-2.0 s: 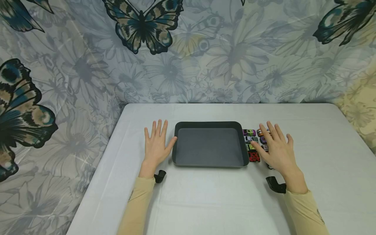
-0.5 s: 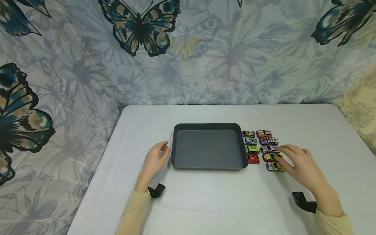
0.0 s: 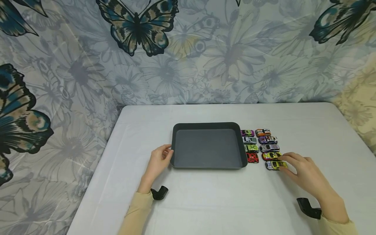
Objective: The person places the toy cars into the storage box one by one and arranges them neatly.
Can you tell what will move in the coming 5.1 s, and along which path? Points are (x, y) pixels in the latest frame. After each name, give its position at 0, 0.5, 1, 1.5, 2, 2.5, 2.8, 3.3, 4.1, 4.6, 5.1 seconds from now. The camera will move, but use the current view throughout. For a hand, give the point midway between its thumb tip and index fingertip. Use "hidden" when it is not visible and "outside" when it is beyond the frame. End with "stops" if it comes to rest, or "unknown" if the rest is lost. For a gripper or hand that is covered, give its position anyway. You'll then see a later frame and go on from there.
lime and silver toy car: (276, 166) (275, 166) (275, 166) (274, 166) (275, 165) (272, 158) (267, 150) (250, 142) (223, 132) (212, 130) (201, 129)
right hand: (286, 165) (285, 167) (284, 167) (284, 167) (286, 167) (284, 159) (275, 152) (259, 144) (232, 133) (220, 131) (209, 130)

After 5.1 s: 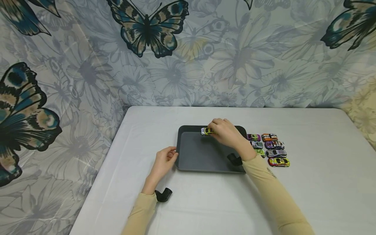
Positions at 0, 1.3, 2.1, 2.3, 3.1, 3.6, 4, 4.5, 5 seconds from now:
lime and silver toy car: (207, 131) (189, 133) (187, 133) (187, 134) (188, 134) stops
right hand: (215, 133) (197, 134) (195, 133) (195, 133) (195, 132) (201, 130) (212, 131) (229, 134) (254, 141)

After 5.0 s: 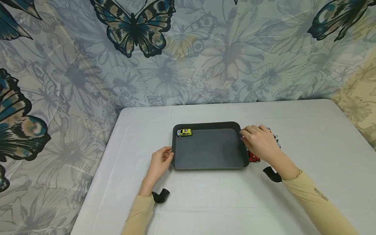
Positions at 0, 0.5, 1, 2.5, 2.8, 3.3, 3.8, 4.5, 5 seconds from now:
yellow and red toy car: (272, 155) (272, 155) (272, 155) (273, 155) (273, 155) (272, 152) (269, 144) (249, 134) (233, 133)
right hand: (247, 137) (267, 147) (277, 154) (282, 156) (282, 156) (283, 154) (279, 146) (259, 136) (243, 134)

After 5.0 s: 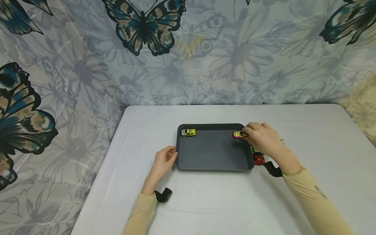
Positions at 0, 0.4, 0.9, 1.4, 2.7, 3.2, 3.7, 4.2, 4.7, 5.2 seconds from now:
yellow and red toy car: (240, 134) (229, 134) (214, 134) (204, 133) (188, 137) stops
right hand: (249, 136) (238, 135) (223, 136) (213, 135) (196, 139) (194, 141) (193, 141) (193, 139) (200, 136) (219, 133)

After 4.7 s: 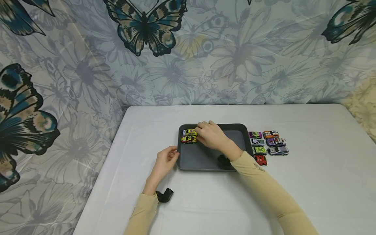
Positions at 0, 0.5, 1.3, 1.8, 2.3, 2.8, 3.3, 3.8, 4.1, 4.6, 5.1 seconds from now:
silver and black toy car: (278, 151) (278, 151) (278, 151) (278, 151) (278, 151) (278, 151) (278, 150) (278, 151) (278, 150) (278, 147) (273, 142)
right hand: (202, 136) (220, 133) (252, 138) (271, 143) (281, 150) (284, 151) (287, 152) (288, 152) (288, 152) (288, 150) (284, 144)

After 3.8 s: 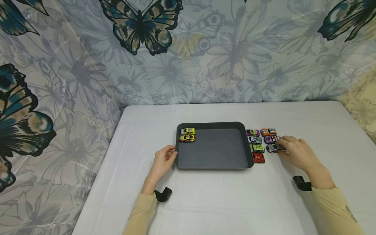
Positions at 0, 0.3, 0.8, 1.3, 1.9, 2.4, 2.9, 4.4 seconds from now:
silver and black toy car: (276, 148) (275, 148) (275, 145) (271, 140) (253, 132) (230, 135) (213, 140) (187, 144)
right hand: (285, 149) (285, 149) (285, 147) (281, 142) (261, 134) (239, 135) (222, 140) (195, 145)

